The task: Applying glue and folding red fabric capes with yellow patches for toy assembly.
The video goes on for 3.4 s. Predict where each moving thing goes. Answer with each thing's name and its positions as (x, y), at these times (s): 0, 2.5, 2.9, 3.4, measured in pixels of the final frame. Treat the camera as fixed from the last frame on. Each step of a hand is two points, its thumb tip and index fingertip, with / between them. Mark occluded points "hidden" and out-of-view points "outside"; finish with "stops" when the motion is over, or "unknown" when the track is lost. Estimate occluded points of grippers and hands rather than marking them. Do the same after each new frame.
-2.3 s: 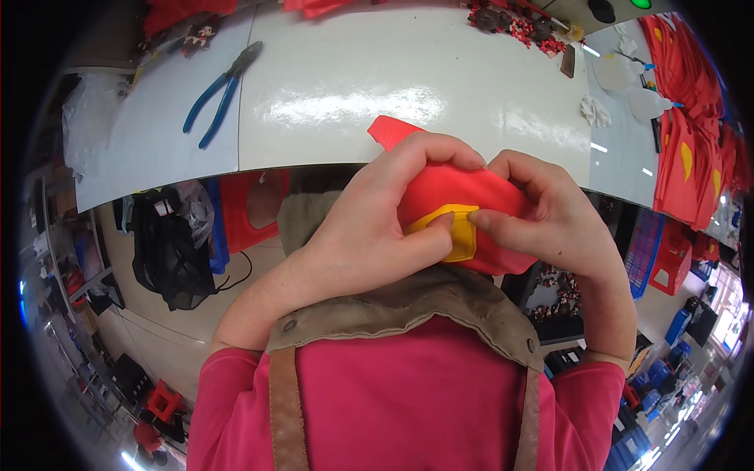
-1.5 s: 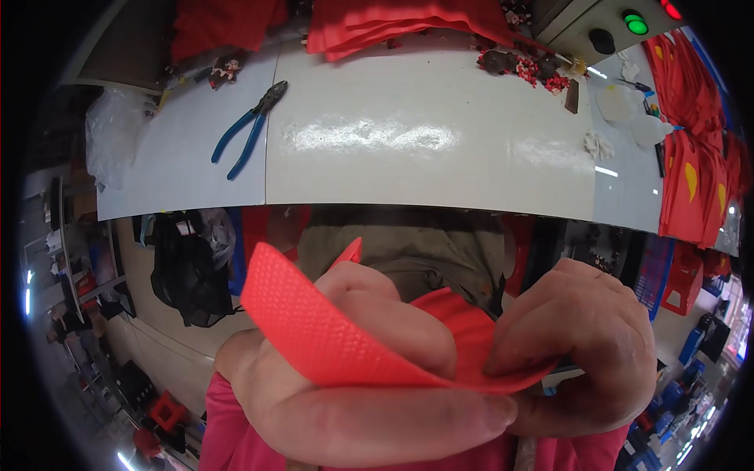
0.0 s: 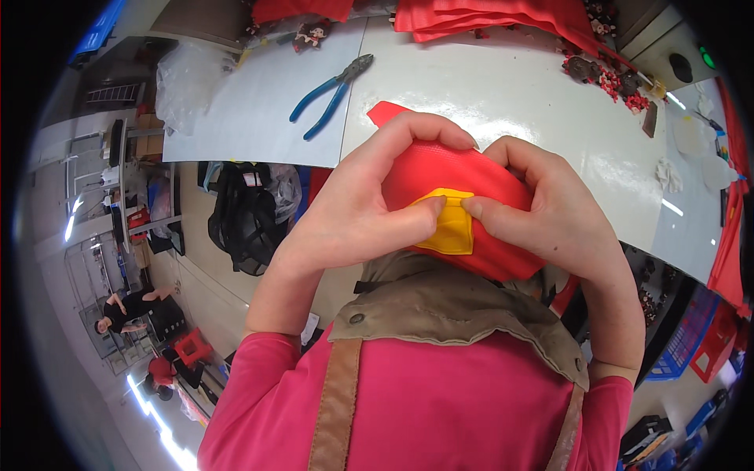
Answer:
red cape with yellow patch: (454, 194) (461, 220) stops
left hand: (433, 206)/(456, 144) (431, 226)/(453, 170) (441, 225)/(469, 167) (441, 222)/(468, 166)
right hand: (478, 205)/(484, 185) (474, 230)/(483, 207) (479, 231)/(486, 212) (480, 229)/(485, 210)

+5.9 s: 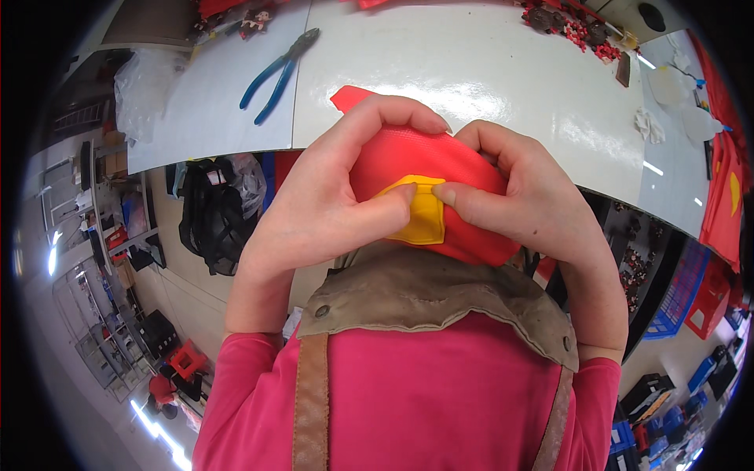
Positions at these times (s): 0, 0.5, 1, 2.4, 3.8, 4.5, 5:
red cape with yellow patch: (424, 183) (419, 179) (409, 163) (383, 149) (423, 113) (419, 137) (419, 138)
right hand: (448, 193)/(455, 174) (443, 188)/(450, 170) (445, 163)/(428, 128) (421, 169)/(408, 121) (488, 133)/(467, 82) (509, 62)/(469, 48) (503, 66)/(464, 29)

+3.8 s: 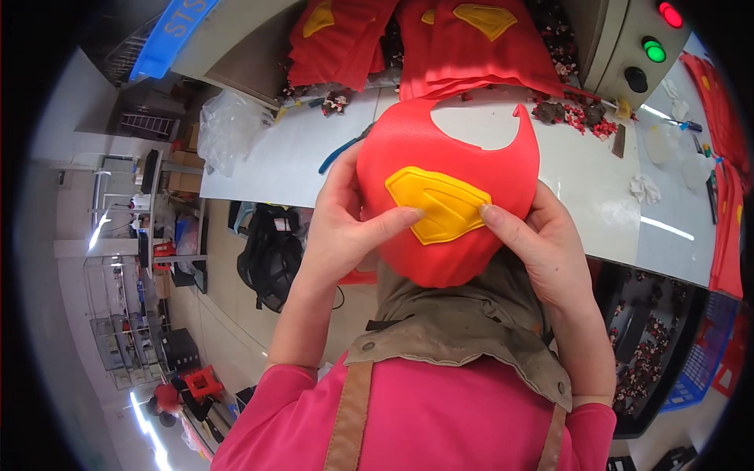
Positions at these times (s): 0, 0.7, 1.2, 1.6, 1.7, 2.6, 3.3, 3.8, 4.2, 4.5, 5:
red cape with yellow patch: (448, 198) (401, 215) (374, 222) (383, 226) (381, 228) (302, 246) (329, 214) (378, 199) (327, 235) (347, 234) (302, 287)
left hand: (416, 211)/(382, 140) (413, 200)/(413, 142) (411, 205)/(427, 177) (414, 225)/(427, 204) (415, 227)/(428, 204) (338, 172)/(371, 142) (401, 167)/(440, 154) (321, 125)/(365, 108) (332, 132)/(377, 117) (342, 135)/(388, 119) (355, 148)/(390, 135)
right hand: (486, 211)/(480, 175) (510, 157)/(488, 146) (503, 162)/(484, 130) (511, 169)/(495, 124) (512, 173)/(497, 124) (480, 113)/(481, 80) (475, 199)/(478, 131) (520, 248)/(551, 120) (484, 261)/(511, 164) (503, 231)/(518, 172) (461, 374)/(481, 380)

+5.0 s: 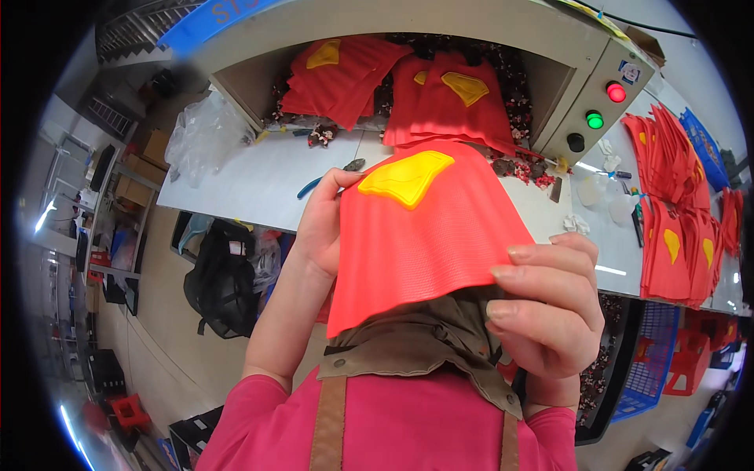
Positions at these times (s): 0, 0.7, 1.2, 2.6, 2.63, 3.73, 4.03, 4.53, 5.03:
red cape with yellow patch: (422, 226) (483, 222) (718, 264) (644, 236) stops
red cape with yellow patch: (455, 104) (455, 104) (455, 104) (455, 104) (455, 104) (452, 101) (473, 61) (414, 213) (410, 265)
left hand: (354, 177)/(386, 171) (342, 149)/(376, 140) (616, 445)/(640, 424) (202, 349)/(250, 331) (211, 357)/(254, 353) (346, 168)/(377, 165) (386, 97)/(424, 105) (376, 182)/(402, 183) (376, 224)/(384, 210)
right hand: (476, 323)/(498, 313) (456, 367)/(470, 269) (717, 312)/(717, 286) (459, 133)/(463, 101) (452, 128)/(455, 95) (472, 133)/(470, 105) (495, 81)/(486, 64) (451, 269)/(447, 230) (444, 244)/(428, 234)

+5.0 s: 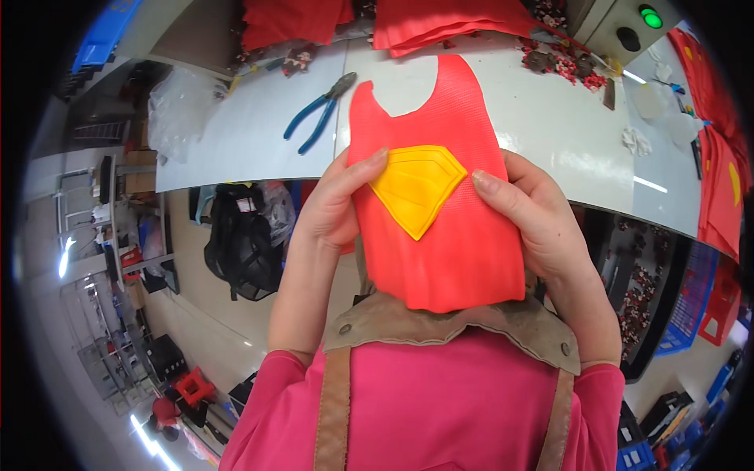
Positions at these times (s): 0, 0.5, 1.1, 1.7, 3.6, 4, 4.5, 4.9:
red cape with yellow patch: (436, 200) (429, 202) (421, 196) (427, 194) (424, 131) (461, 141) (473, 137) (488, 189)
left hand: (381, 152)/(393, 130) (369, 149)/(391, 122) (363, 144)/(382, 107) unknown
right hand: (480, 174)/(455, 157) (463, 176)/(437, 163) (453, 165)/(422, 157) (456, 153)/(425, 148) (497, 96)/(478, 68) (474, 58)/(456, 67) (519, 50)/(495, 40) (519, 181)/(512, 157)

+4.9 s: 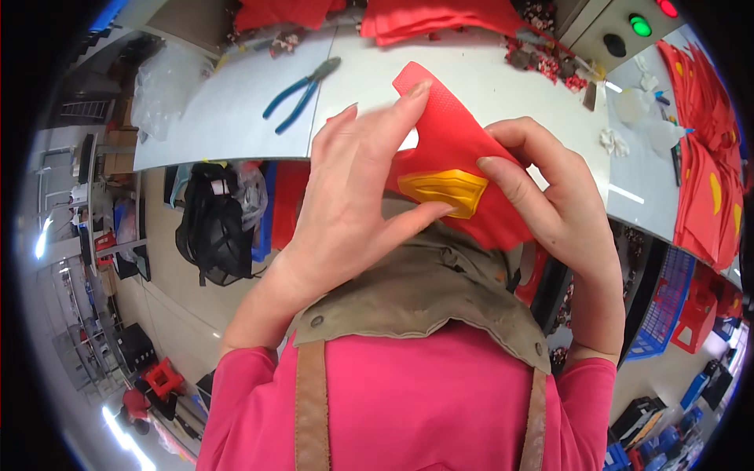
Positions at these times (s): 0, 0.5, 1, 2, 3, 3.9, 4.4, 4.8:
red cape with yellow patch: (459, 171) (455, 221) (453, 215) (460, 215) (439, 215) stops
translucent glue bottle with blue tip: (664, 135) (664, 135) (664, 135) (685, 145) (523, 220) (517, 222) hidden hidden
left hand: (422, 201)/(416, 95) (427, 260)/(471, 198) (429, 257)/(467, 220) (433, 244)/(454, 196) (426, 241)/(446, 193) stops
right hand: (491, 161)/(485, 140) (477, 220)/(475, 194) (478, 236)/(471, 186) (667, 136)/(673, 145) (514, 262)/(538, 212) (506, 260)/(525, 213) unknown

